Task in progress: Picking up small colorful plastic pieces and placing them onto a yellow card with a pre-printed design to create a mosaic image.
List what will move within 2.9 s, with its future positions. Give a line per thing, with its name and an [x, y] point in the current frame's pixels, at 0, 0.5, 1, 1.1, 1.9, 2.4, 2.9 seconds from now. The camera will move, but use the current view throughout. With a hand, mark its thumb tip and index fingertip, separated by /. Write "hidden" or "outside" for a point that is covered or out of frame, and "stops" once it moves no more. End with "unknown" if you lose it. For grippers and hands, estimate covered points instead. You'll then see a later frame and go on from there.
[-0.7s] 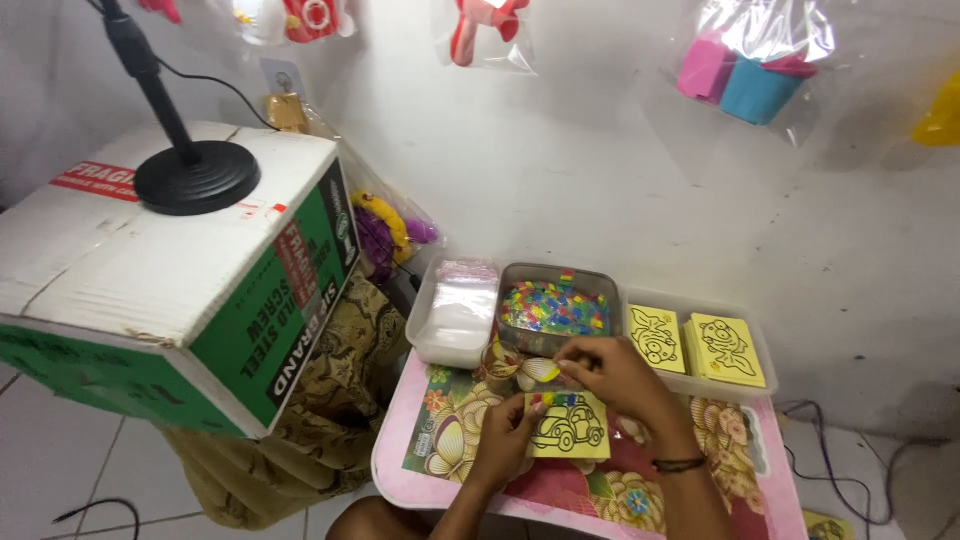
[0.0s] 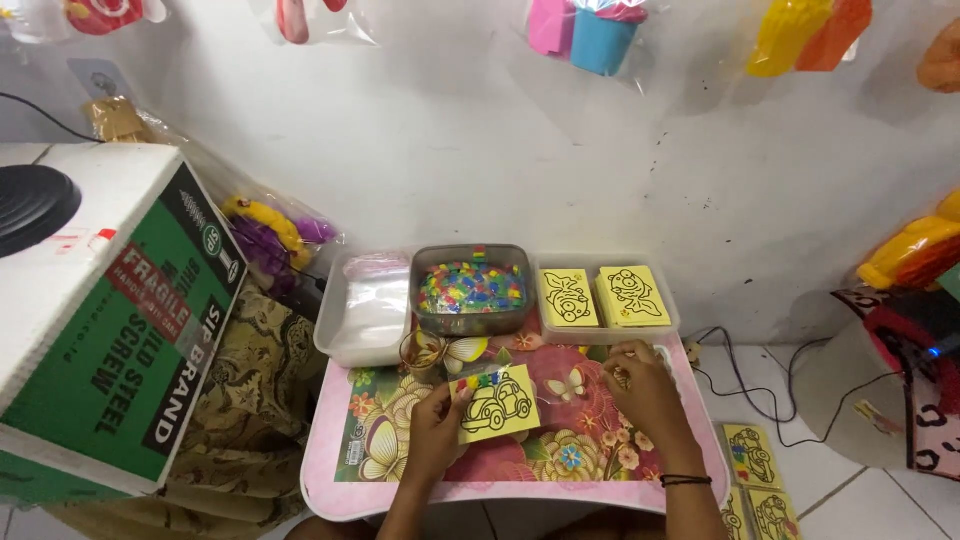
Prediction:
right hand: [604, 375]/[604, 375] [604, 380]/[603, 374] [601, 382]/[600, 378] [609, 376]/[606, 370] [564, 394]/[564, 377] [508, 417]/[502, 407] [519, 407]/[515, 396]

